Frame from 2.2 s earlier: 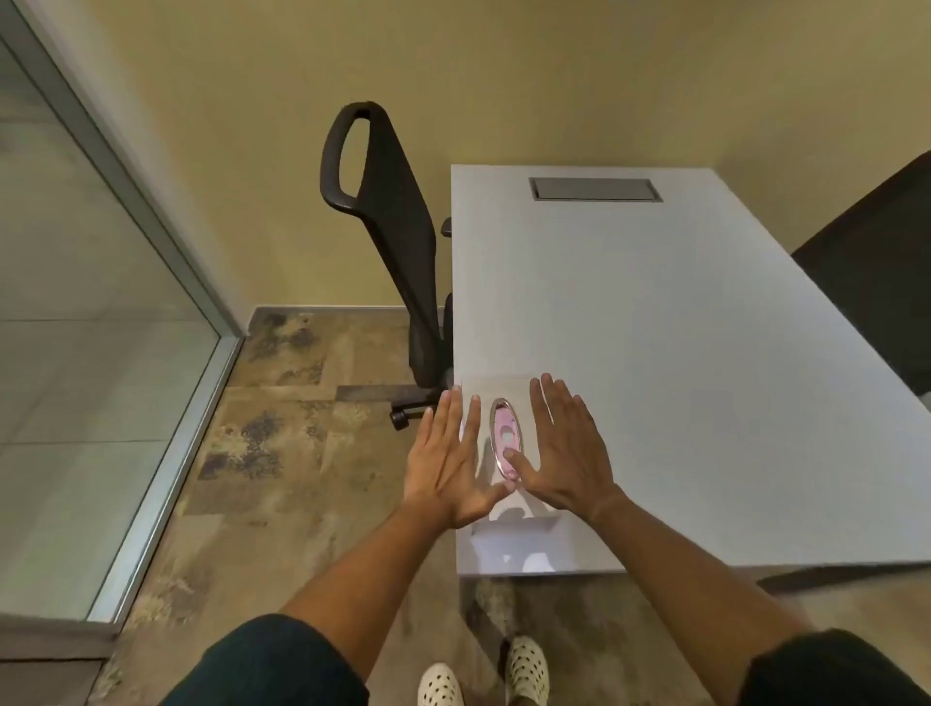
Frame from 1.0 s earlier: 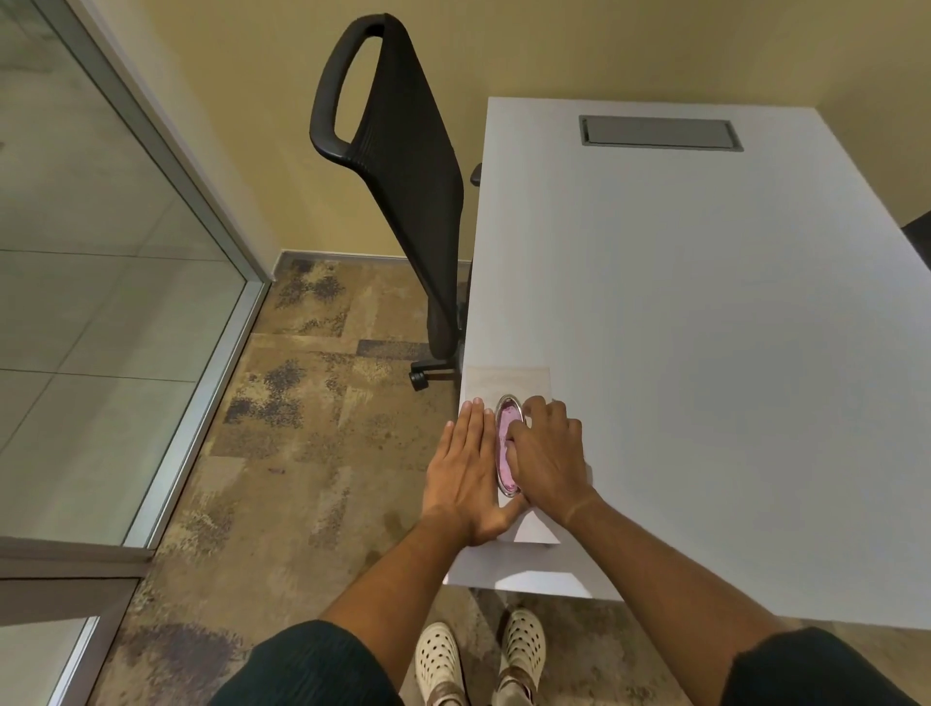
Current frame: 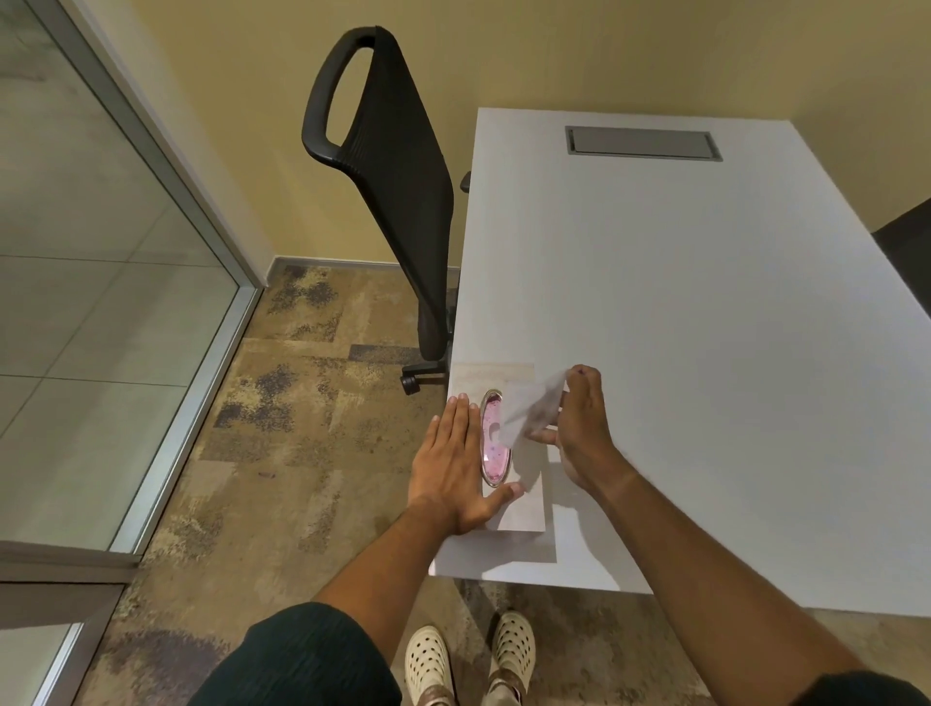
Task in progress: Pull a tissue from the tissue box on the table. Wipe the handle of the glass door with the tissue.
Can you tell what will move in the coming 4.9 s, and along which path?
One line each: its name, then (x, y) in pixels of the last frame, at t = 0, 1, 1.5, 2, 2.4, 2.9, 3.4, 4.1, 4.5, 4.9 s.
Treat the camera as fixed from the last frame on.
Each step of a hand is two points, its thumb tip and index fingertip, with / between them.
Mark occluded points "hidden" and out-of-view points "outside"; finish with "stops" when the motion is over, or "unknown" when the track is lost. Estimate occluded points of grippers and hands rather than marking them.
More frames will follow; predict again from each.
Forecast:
white tissue: (548, 408) (374, 366) outside outside outside outside outside outside outside outside
left hand: (524, 479)/(473, 401) (373, 460)/(278, 394) (18, 580)/outside outside outside unknown
right hand: (572, 375)/(560, 374) (390, 380)/(371, 345) (45, 462)/outside outside outside outside outside outside outside outside

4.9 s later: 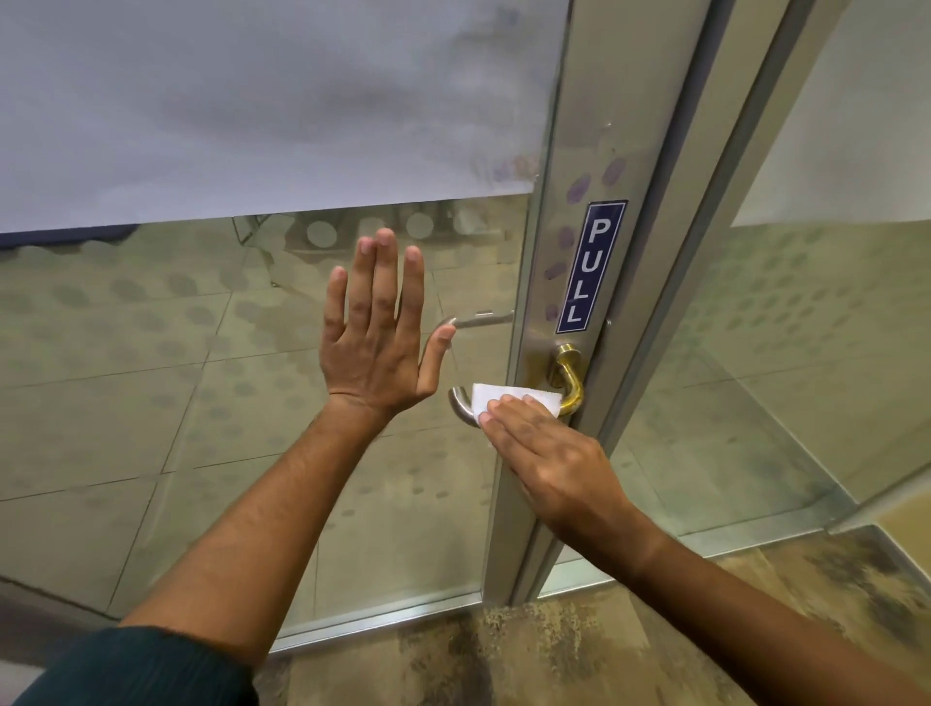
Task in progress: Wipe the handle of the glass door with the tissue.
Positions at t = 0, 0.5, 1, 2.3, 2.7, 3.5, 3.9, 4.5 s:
white tissue: (512, 399) (565, 377) (572, 381) (492, 446) (471, 426) (599, 385) (549, 350) (553, 352)
left hand: (441, 311)/(401, 240) (441, 311)/(398, 236) (442, 312)/(398, 239) (442, 312)/(401, 241) (444, 314)/(402, 240) (459, 304)/(421, 228) stops
right hand: (518, 445)/(501, 411) (576, 423)/(563, 381) (580, 382)/(571, 361) (495, 433)/(502, 422) (465, 441)/(458, 398) (595, 376)/(602, 345) (563, 383)/(553, 346) (560, 376)/(558, 350)

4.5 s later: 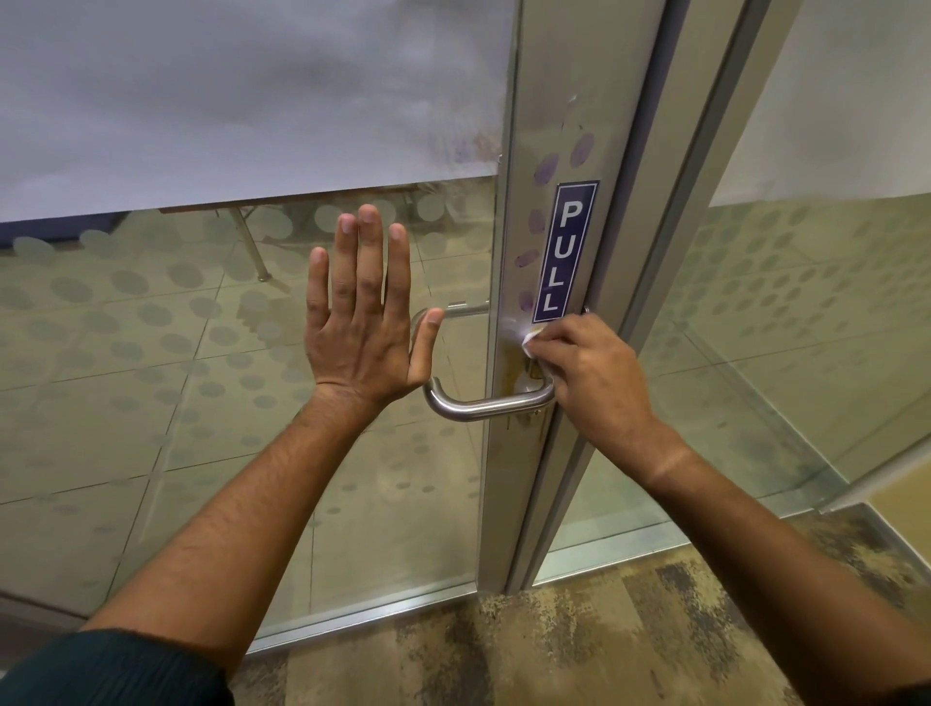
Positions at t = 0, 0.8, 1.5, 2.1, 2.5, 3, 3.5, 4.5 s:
white tissue: (531, 342) (578, 387) (561, 352) hidden hidden hidden hidden (516, 412)
right hand: (538, 366)/(536, 339) (573, 364)/(577, 350) (560, 372)/(570, 340) (542, 433)/(541, 384) (532, 448)/(542, 384) (530, 436)/(546, 376) (538, 430)/(535, 386) (511, 434)/(521, 405)

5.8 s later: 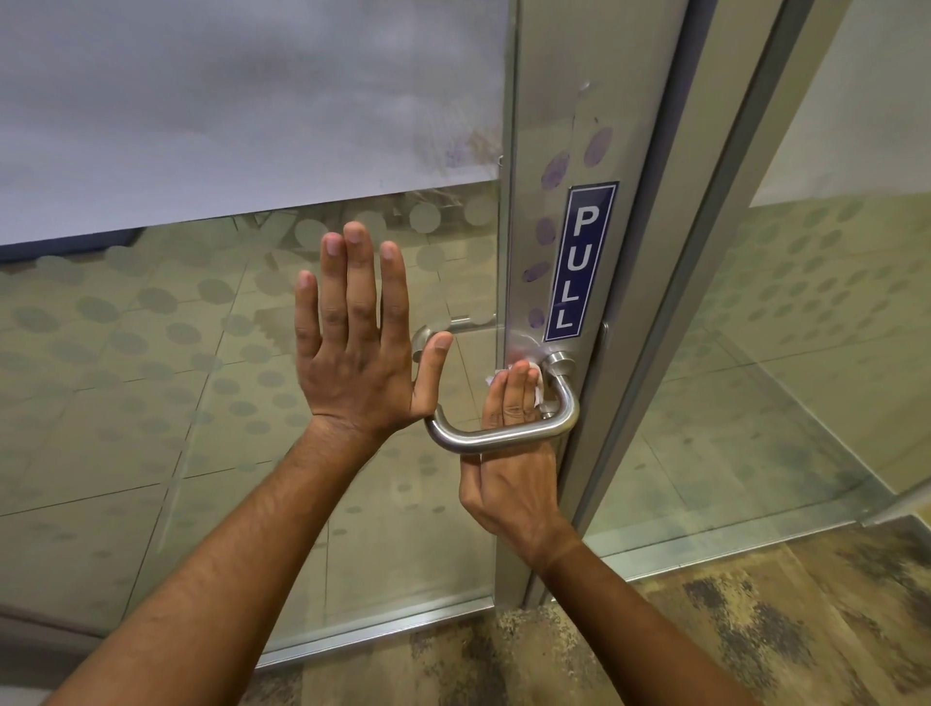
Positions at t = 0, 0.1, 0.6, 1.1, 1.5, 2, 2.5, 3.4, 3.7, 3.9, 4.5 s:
white tissue: (516, 380) (522, 384) (525, 410) (528, 417) (525, 413) (517, 409) (581, 399) (560, 432) (552, 459) (552, 445) (536, 455)
right hand: (470, 437)/(509, 365) (472, 450)/(509, 383) (472, 469)/(509, 402) (470, 473)/(509, 407) (484, 470)/(512, 403) (533, 452)/(516, 442) (568, 410)/(586, 382) (556, 493)/(566, 422) (542, 523)/(557, 448) (534, 512)/(559, 437) (522, 514)/(553, 449)

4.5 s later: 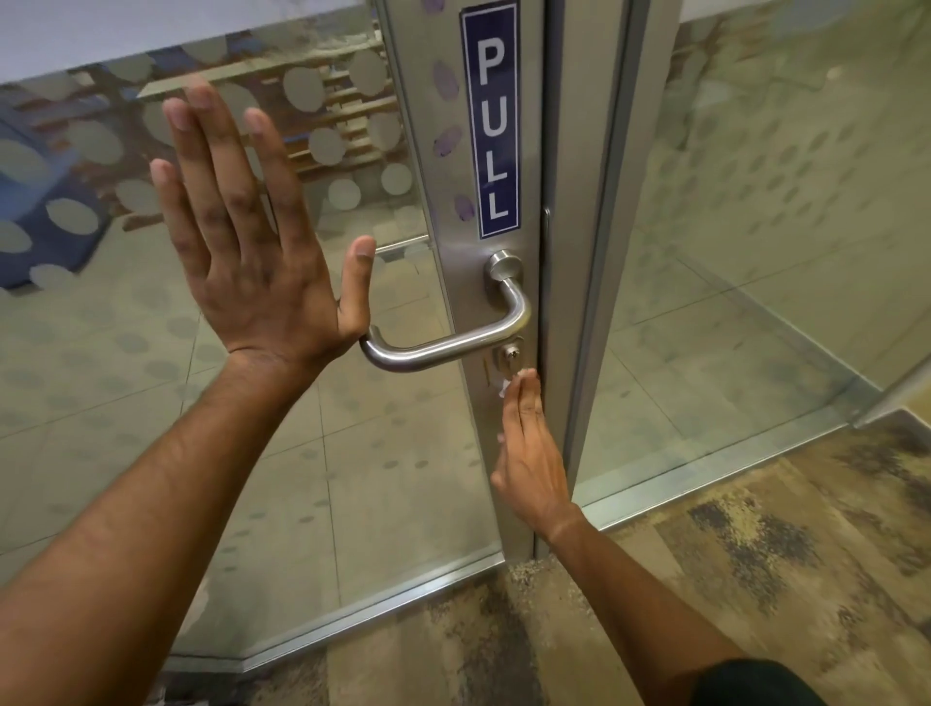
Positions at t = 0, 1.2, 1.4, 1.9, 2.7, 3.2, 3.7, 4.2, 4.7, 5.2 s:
white tissue: (508, 386) (500, 402) (512, 407) (493, 361) (542, 402) (522, 377) (535, 284) (499, 267) (470, 297) (491, 310)
left hand: (356, 218)/(224, 118) (357, 215)/(228, 125) (358, 217)/(229, 128) (366, 213)/(222, 120) (368, 222)/(224, 120) (359, 222)/(225, 127) (350, 222)/(232, 118) (353, 224)/(237, 104) (355, 223)/(244, 111) (355, 225)/(245, 111)
right hand: (503, 450)/(523, 374) (496, 413)/(513, 381) (460, 442)/(484, 390) (436, 413)/(463, 341) (496, 432)/(527, 376) (530, 381)/(536, 346) (530, 284)/(543, 264) (504, 270)/(510, 251) (506, 319)/(488, 291) (529, 291)/(526, 284)

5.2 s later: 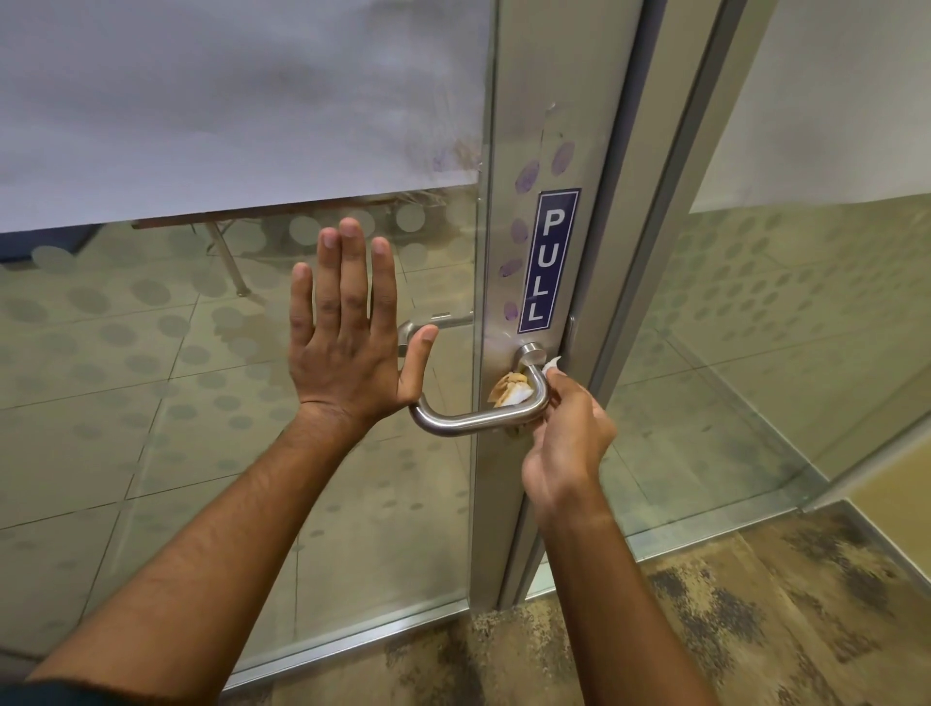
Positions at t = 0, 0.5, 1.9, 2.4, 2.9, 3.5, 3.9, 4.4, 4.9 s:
white tissue: (515, 389) (526, 414) (526, 389) (508, 396) (514, 392) (543, 359) (542, 363) (503, 387) (562, 374)
right hand: (548, 378)/(547, 372) (546, 414)/(549, 378) (505, 418)/(509, 395) (514, 442)/(505, 427) (525, 402)/(542, 384) (551, 379)/(559, 349) (558, 395)/(554, 360) (513, 401)/(525, 383) (564, 372)/(577, 363)

